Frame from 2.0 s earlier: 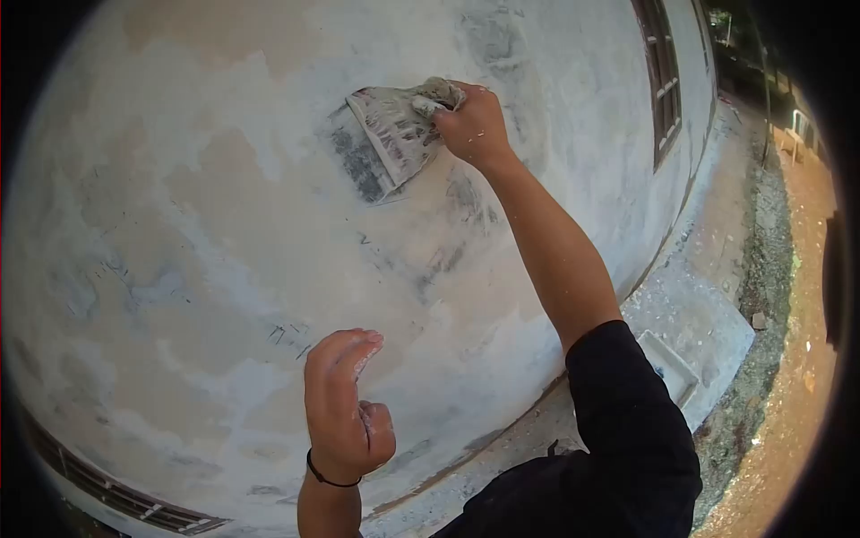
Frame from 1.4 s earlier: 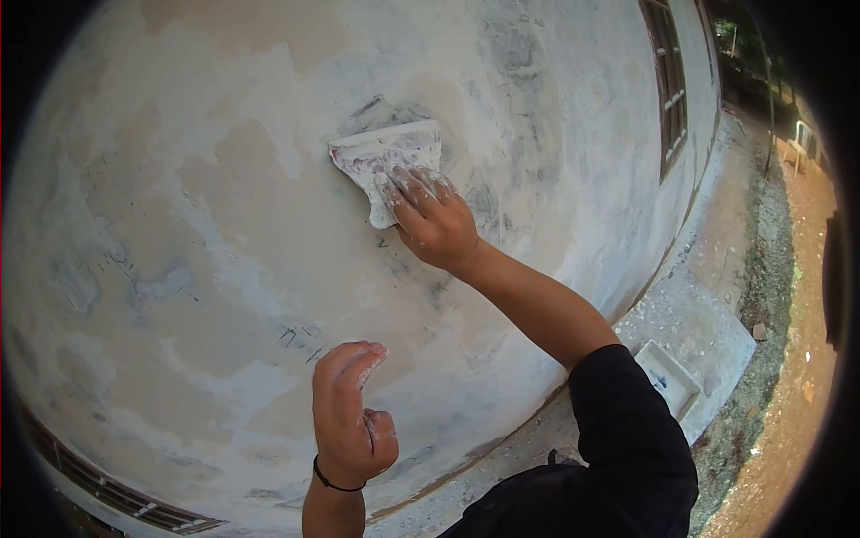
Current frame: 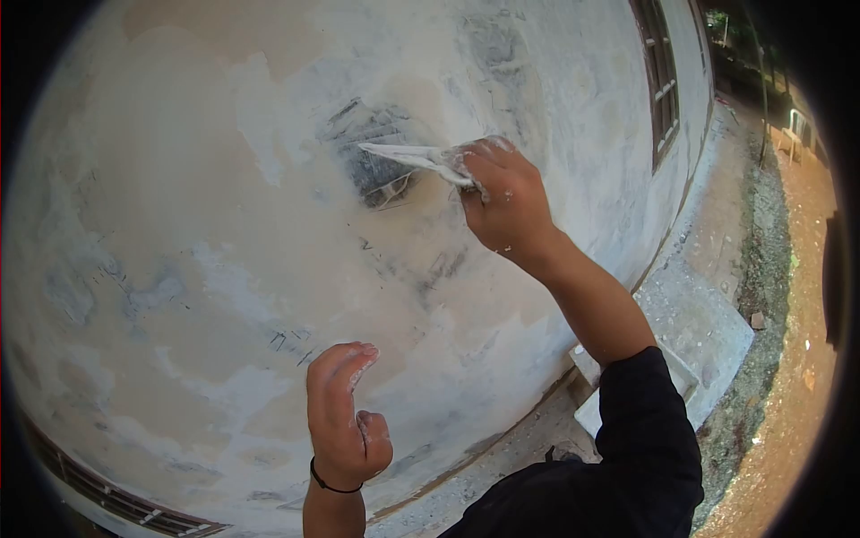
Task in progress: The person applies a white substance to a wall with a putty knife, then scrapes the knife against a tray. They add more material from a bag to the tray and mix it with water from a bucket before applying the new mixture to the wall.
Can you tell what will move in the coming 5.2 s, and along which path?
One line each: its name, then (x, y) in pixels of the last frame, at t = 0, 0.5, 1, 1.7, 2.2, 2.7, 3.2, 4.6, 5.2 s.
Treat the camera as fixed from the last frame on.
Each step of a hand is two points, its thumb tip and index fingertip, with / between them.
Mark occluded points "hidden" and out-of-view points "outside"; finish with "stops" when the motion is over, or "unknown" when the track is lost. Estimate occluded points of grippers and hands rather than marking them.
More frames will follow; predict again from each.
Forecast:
plaster-covered putty knife: (423, 159) (459, 71) (491, 58) (405, 94) (677, 355) (679, 400) (667, 372) (667, 375) (661, 376)
white rectangular paint tray: (672, 378) (672, 378) (672, 378) (672, 378) (672, 378) (672, 378) (635, 402) (635, 402) (642, 391)
left hand: (360, 421)/(366, 356) (425, 371)/(442, 297) (443, 359)/(458, 285) (369, 427)/(384, 376) (589, 371)/(613, 352) (610, 405)/(608, 399) (584, 420)/(573, 418) (594, 426)/(586, 415) (597, 434)/(593, 420)
right hand: (468, 185)/(452, 161) (483, 59)/(483, 51) (522, 51)/(519, 42) (413, 131)/(418, 125) (694, 354)/(693, 348) (684, 405)/(685, 401) (667, 383)/(668, 378) stops

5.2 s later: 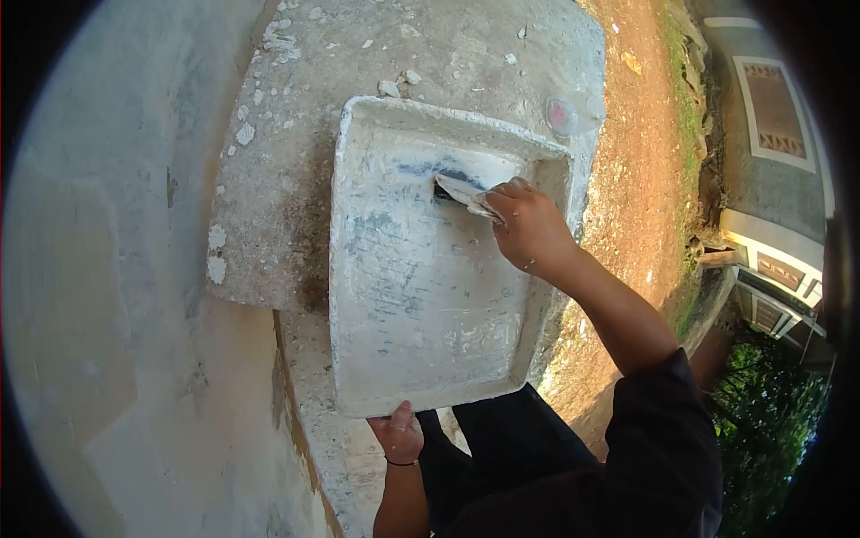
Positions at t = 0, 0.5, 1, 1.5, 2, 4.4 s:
plaster-covered putty knife: (470, 196) (412, 286) (310, 393) (323, 486) outside hidden
white rectangular paint tray: (437, 258) (375, 426) (330, 522) outside outside hidden
left hand: (408, 409)/(375, 375) (389, 490)/(346, 460) (396, 507)/(369, 498) (438, 521)/(428, 518) outside unknown
right hand: (500, 219)/(490, 208) (445, 290)/(433, 273) (307, 394)/(305, 381) (310, 489)/(313, 481) outside unknown

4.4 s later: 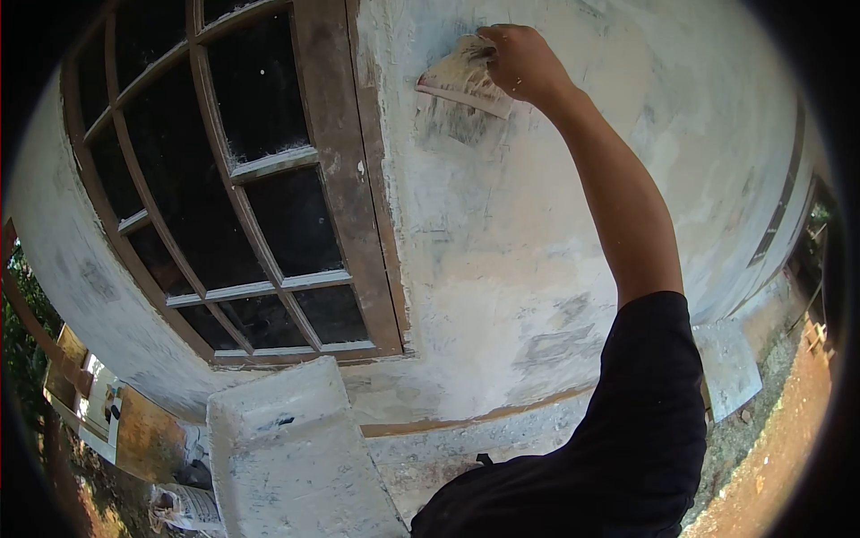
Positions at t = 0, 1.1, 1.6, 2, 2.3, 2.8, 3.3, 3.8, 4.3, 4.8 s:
plaster-covered putty knife: hidden hidden (291, 380) (294, 394) (299, 393) (283, 409) (269, 435) (274, 442) (274, 446) (273, 415)
white rectangular paint tray: hidden hidden (272, 471) (273, 467) (274, 466) (286, 477) (301, 480) stops

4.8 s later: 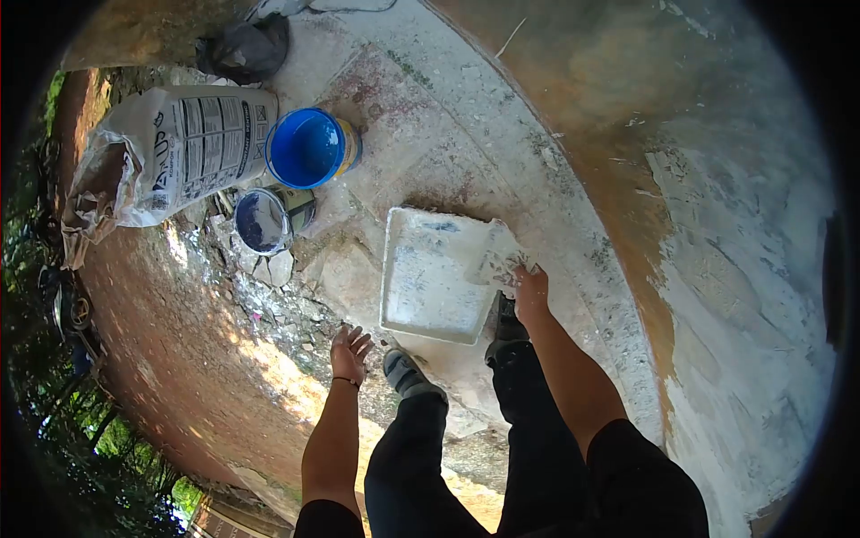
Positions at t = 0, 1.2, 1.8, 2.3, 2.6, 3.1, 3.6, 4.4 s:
plaster-covered putty knife: (500, 260) (439, 276) (435, 261) (430, 260) (429, 261) (430, 258) (449, 263) (462, 271)
blue bucket with yellow label: (312, 148) (324, 189) (351, 227) (359, 231) (363, 231) (367, 230) (349, 219) (352, 207)
left hand: (342, 329)/(347, 324) (325, 229)/(329, 211) (350, 265)/(343, 240) (363, 268)/(350, 247) (367, 268)/(356, 250) (370, 266)/(357, 250) (349, 255)/(344, 235) (372, 269)/(369, 260)
right hand: (512, 267)/(510, 255) (451, 286)/(450, 279) (445, 267)/(444, 260) (440, 267)/(440, 259) (439, 265)/(438, 258) (439, 264)/(437, 257) (462, 271)/(459, 266) (465, 283)/(469, 276)

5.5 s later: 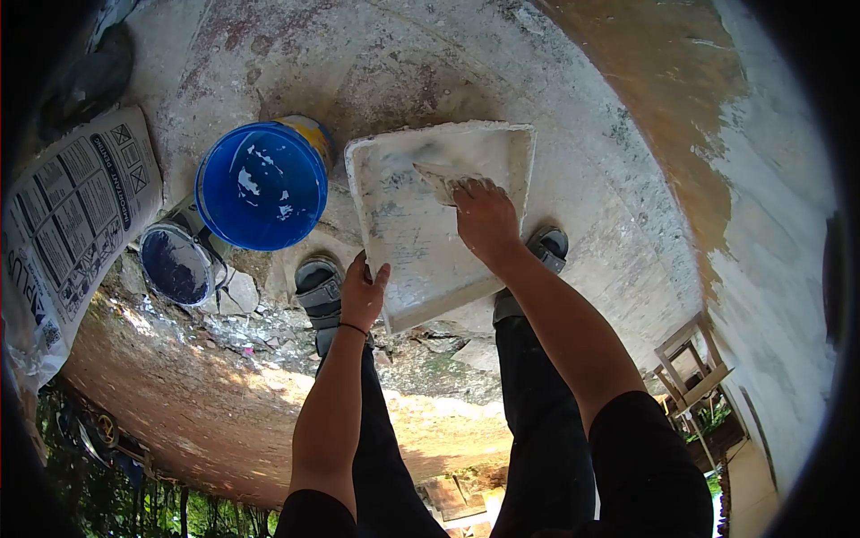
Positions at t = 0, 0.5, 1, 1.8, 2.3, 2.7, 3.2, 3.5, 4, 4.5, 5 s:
plaster-covered putty knife: (443, 183) (475, 177) (531, 189) (386, 406) (384, 413) (393, 411) (396, 411) (394, 409) (435, 352) (532, 239) (556, 180)
white rectangular paint tray: (437, 222) (452, 227) (498, 286) (434, 395) (435, 392) (434, 391) (429, 393) (430, 383) (445, 350) (499, 257) (497, 199)
left hand: (389, 269)/(374, 251) (396, 285)/(385, 249) (428, 350)/(419, 311) (445, 440)/(432, 425) (450, 428)/(442, 417) (442, 423)/(437, 411) (436, 420)/(440, 418) (444, 416)/(439, 405) (444, 392)/(428, 377) (460, 310)/(441, 281) (443, 254)/(426, 226)
right hand: (464, 204)/(456, 191) (492, 200)/(486, 190) (556, 219)/(546, 205) (416, 407)/(401, 408) (392, 411)/(387, 408) (401, 409)/(398, 406) (404, 410)/(400, 406) (407, 408)/(399, 406) (459, 354)/(447, 348) (552, 255)/(547, 240) (572, 207)/(571, 189)

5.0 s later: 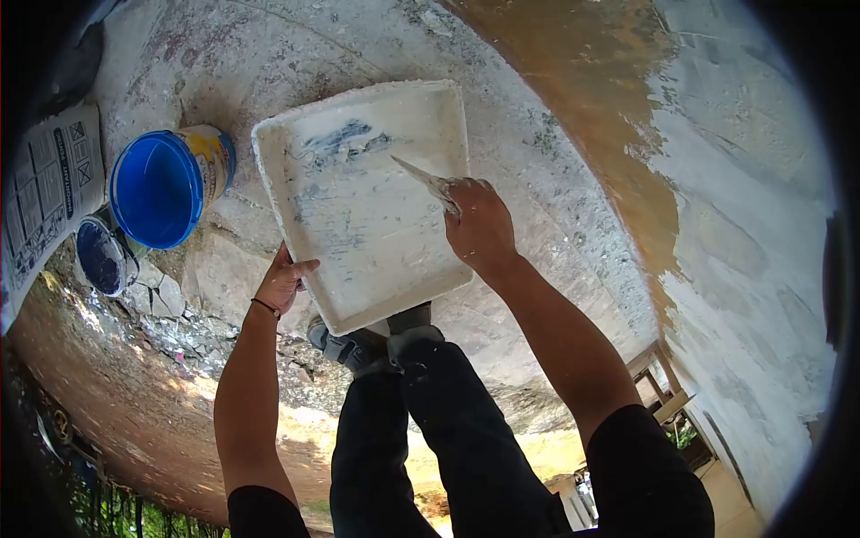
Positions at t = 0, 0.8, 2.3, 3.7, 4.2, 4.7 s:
plaster-covered putty knife: (430, 182) (379, 143) (345, 163) (305, 199) (310, 192) (317, 175)
white rectangular paint tray: (370, 206) (347, 181) (334, 184) (292, 225) stops
left hand: (316, 264)/(309, 236) (305, 231)/(292, 213) (284, 224)/(277, 217) (242, 252)/(239, 243) (242, 261)/(228, 229) (174, 262)/(188, 250)
right hand: (450, 212)/(449, 191) (395, 166)/(389, 156) (351, 191)/(345, 172) (312, 225)/(309, 202) (317, 216)/(315, 195) (322, 201)/(321, 182)

